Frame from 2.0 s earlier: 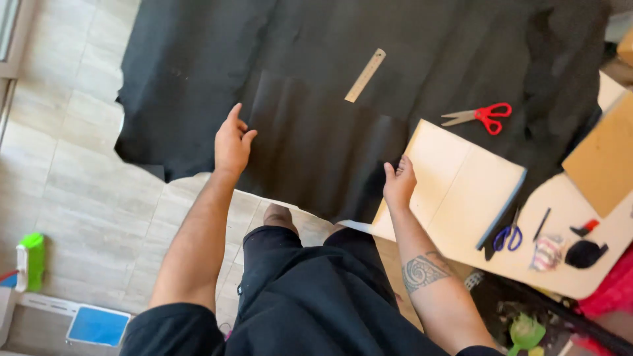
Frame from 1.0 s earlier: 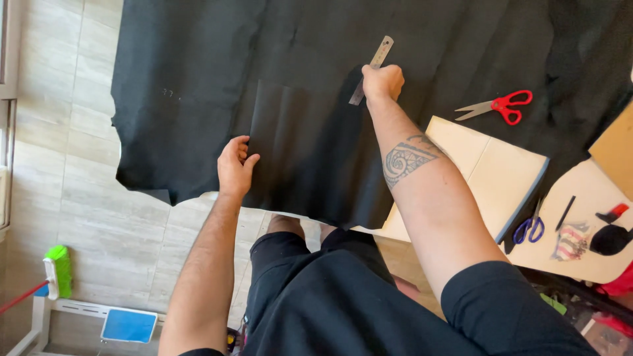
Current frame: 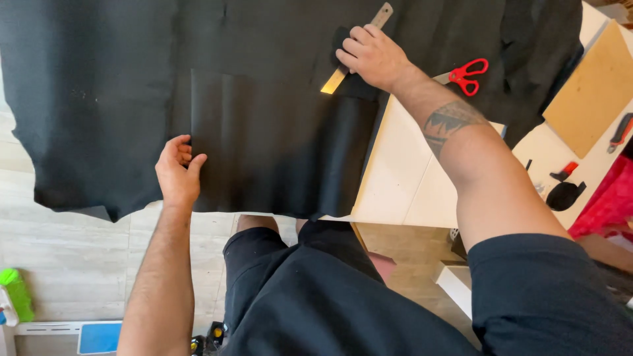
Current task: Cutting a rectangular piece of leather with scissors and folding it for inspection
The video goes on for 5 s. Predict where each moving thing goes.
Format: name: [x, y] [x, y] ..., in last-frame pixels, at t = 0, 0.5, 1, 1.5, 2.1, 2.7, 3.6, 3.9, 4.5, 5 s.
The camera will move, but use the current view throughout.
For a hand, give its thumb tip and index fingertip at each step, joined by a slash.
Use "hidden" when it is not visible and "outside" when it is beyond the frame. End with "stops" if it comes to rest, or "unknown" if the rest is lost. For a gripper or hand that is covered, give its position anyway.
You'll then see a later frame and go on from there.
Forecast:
metal ruler: [356, 49] [389, 14] outside stops
rectangular black leather piece: [279, 146] [278, 146] [387, 172] [277, 145] [274, 106] [258, 97] stops
left hand: [204, 156]/[189, 139] [201, 155]/[188, 139] [312, 225]/[352, 204] [300, 219]/[303, 213] [237, 74]/[251, 62] [195, 69]/[170, 60] [188, 86]/[183, 86] [185, 89]/[181, 88] [184, 85]/[180, 86] [189, 84]/[184, 87]
right hand: [350, 63]/[345, 52] [426, 13]/[432, 12] [402, 144]/outside [348, 177]/[346, 176] [331, 67]/[348, 83] [326, 58]/[330, 58] [331, 62]/[337, 61] stops

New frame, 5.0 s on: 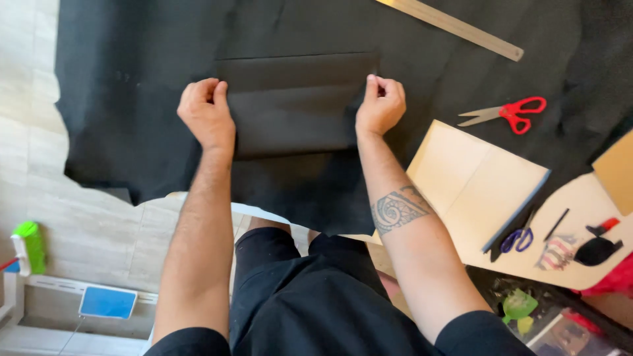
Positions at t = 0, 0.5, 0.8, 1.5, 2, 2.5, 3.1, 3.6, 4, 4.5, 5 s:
rectangular black leather piece: [295, 105] [294, 106] [295, 103] [302, 94] [297, 94] [288, 101] [292, 101] [291, 102] [290, 102] [289, 100] [294, 103]
left hand: [224, 80]/[218, 83] [222, 82]/[218, 84] [221, 82]/[216, 86] [291, 114]/[255, 75] [294, 109]/[260, 67] [232, 65]/[220, 48] [220, 50]/[217, 53] [225, 49]/[218, 55] [221, 53]/[216, 56] [213, 53]/[217, 54] [214, 57]/[201, 42]
right hand: [372, 77]/[376, 81] [368, 77]/[375, 83] [369, 73]/[373, 57] [353, 79]/[372, 55] [312, 101]/[338, 62] [312, 101]/[337, 66] [312, 101]/[335, 68] [311, 109]/[338, 73] [309, 112]/[339, 76] [308, 114]/[334, 81] [308, 109]/[333, 83]

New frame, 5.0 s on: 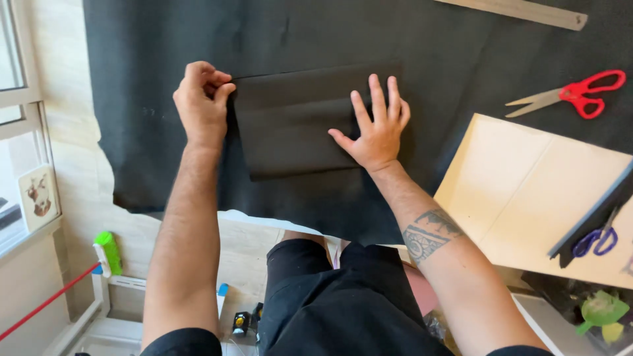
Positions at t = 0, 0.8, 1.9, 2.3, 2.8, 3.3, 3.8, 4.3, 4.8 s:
rectangular black leather piece: [313, 121] [309, 123] outside outside outside outside outside outside outside
left hand: [231, 85]/[215, 75] [229, 82]/[230, 82] outside outside [306, 338]/[288, 327] outside outside outside outside
right hand: [328, 125]/[352, 95] [333, 120]/[356, 93] outside/[369, 335] [488, 350]/[480, 330] [558, 340]/[552, 326] [559, 324]/[551, 319] outside outside outside

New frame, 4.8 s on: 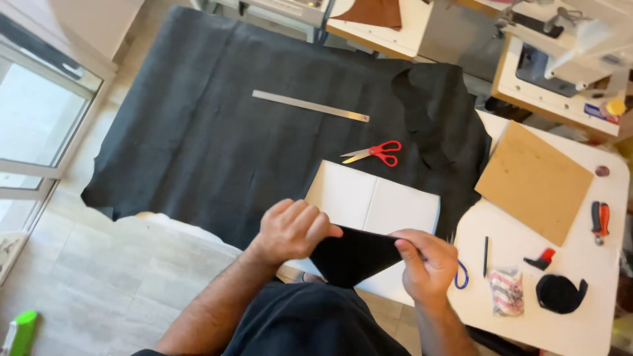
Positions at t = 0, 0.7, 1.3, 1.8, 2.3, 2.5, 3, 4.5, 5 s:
rectangular black leather piece: [356, 254] [141, 282] outside outside outside [139, 297] outside outside outside
left hand: [344, 229]/[310, 233] [90, 285]/[76, 296] outside outside [24, 330]/[52, 309] [159, 341]/[156, 325] outside outside outside
right hand: [399, 237]/[394, 236] [177, 205]/[180, 207] outside unknown

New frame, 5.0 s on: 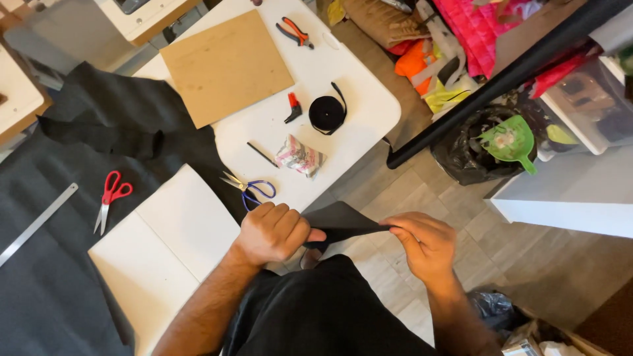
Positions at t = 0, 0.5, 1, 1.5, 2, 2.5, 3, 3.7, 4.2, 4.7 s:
rectangular black leather piece: [338, 223] [309, 230] [326, 233] [359, 215] [443, 200] [479, 91] [505, 76] [565, 100] [490, 163] [422, 249]
left hand: [326, 233]/[296, 230] [337, 263]/[329, 233] [362, 246]/[357, 243] [403, 232]/[392, 229] [457, 191]/[447, 191] [495, 103]/[478, 96] [473, 109]/[476, 85] [497, 138]/[499, 127] [468, 182]/[456, 180] [395, 278]/[387, 268]
right hand: [388, 226]/[385, 223] [332, 242]/[329, 242] [375, 244]/[370, 239] [409, 224]/[401, 222] [457, 196]/[451, 190] [511, 105]/[503, 109] [545, 70]/[539, 74] [631, 51]/[625, 52] [533, 147]/[526, 148] [460, 195]/[456, 195]

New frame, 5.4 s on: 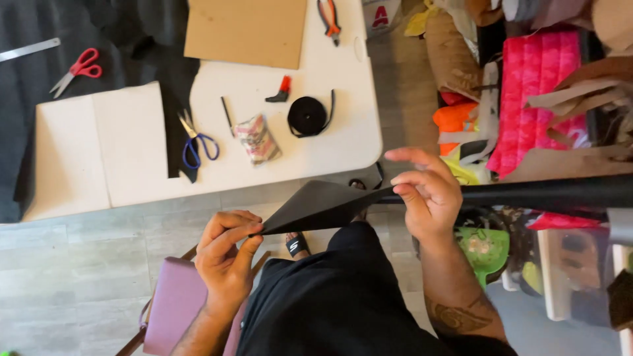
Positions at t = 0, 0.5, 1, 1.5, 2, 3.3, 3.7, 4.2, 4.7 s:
rectangular black leather piece: [321, 206] [419, 114] [372, 106] [254, 199] [120, 272] outside outside outside outside
left hand: [260, 231]/[261, 226] [383, 137]/[381, 135] [391, 150]/[362, 120] [247, 208]/[243, 220] [150, 296]/[124, 297] outside outside outside outside
right hand: [398, 183]/[395, 181] [506, 95]/[497, 100] [379, 132]/[381, 135] [251, 184]/[259, 184] [110, 236]/[122, 236] outside outside outside outside

